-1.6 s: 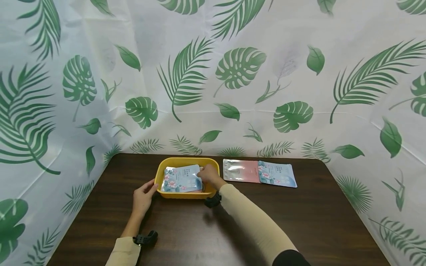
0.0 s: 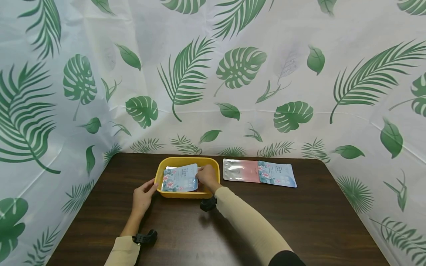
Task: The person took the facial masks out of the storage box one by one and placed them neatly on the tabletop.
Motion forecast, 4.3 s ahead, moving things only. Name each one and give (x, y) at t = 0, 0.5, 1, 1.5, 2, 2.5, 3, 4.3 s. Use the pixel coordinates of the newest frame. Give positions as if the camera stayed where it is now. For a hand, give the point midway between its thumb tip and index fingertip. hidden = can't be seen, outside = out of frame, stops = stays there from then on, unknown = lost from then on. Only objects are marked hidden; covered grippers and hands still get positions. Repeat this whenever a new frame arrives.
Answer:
blue floral facial mask packet: (180, 178) (181, 177) (186, 174) (190, 170) (197, 165) (208, 165) (223, 165) (246, 184)
right hand: (204, 175) (204, 172) (208, 168) (212, 164) (220, 161) (232, 161) (247, 164) (271, 182)

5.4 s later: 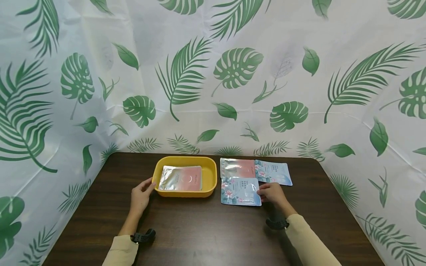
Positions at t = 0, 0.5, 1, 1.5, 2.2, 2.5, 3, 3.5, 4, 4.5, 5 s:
right hand: (264, 191) (268, 192) (267, 186) (260, 178) (249, 167) (245, 164) (237, 160) (228, 160) (217, 161) (209, 164) (205, 173)

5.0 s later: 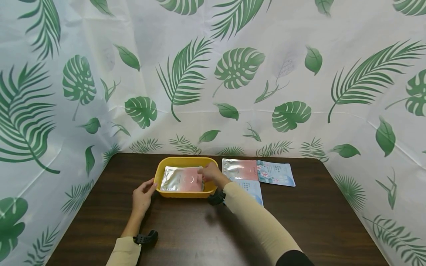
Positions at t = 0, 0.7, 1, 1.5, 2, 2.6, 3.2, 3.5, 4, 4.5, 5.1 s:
pink and silver facial mask packet: (182, 180) (182, 180) (182, 179) (181, 179) (182, 179) (183, 178) (184, 176) (186, 176) (188, 176) (191, 174) (198, 170)
right hand: (207, 173) (206, 177) (205, 176) (204, 177) (205, 183) (207, 178) (206, 171) (208, 169) (209, 171) (213, 167) (222, 163)

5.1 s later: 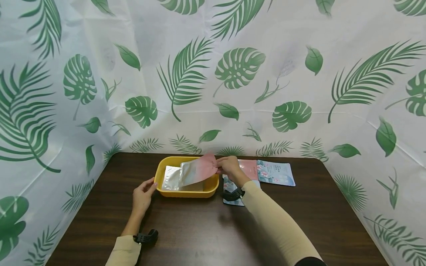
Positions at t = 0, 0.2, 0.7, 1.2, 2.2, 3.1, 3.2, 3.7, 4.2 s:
pink and silver facial mask packet: (198, 170) (200, 169) (211, 165) (227, 164) (258, 171) (276, 189) (277, 190) (283, 197) (283, 199)
right hand: (222, 163) (225, 161) (237, 159) (253, 159) (284, 170) (303, 187) unknown

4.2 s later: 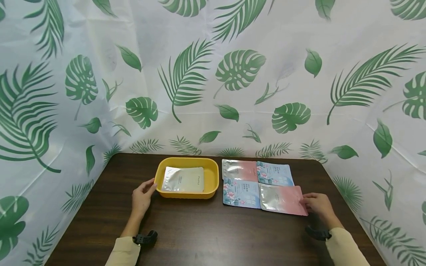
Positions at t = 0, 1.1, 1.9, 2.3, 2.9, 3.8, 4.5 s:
right hand: (309, 198) (301, 186) (279, 168) (266, 162) (250, 159) (223, 160) (211, 164)

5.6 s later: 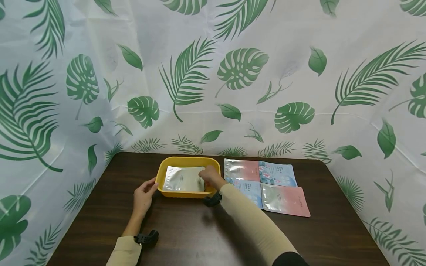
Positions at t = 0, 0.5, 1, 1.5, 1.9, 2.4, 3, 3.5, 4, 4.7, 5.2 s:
cream and silver facial mask packet: (184, 179) (184, 180) (184, 179) (184, 179) (184, 178) (187, 174) (192, 170) (201, 168) (212, 171) (237, 181) (249, 196)
right hand: (209, 175) (209, 179) (209, 178) (209, 178) (208, 174) (211, 168) (218, 165) (227, 164) (239, 167) (264, 179) (275, 194)

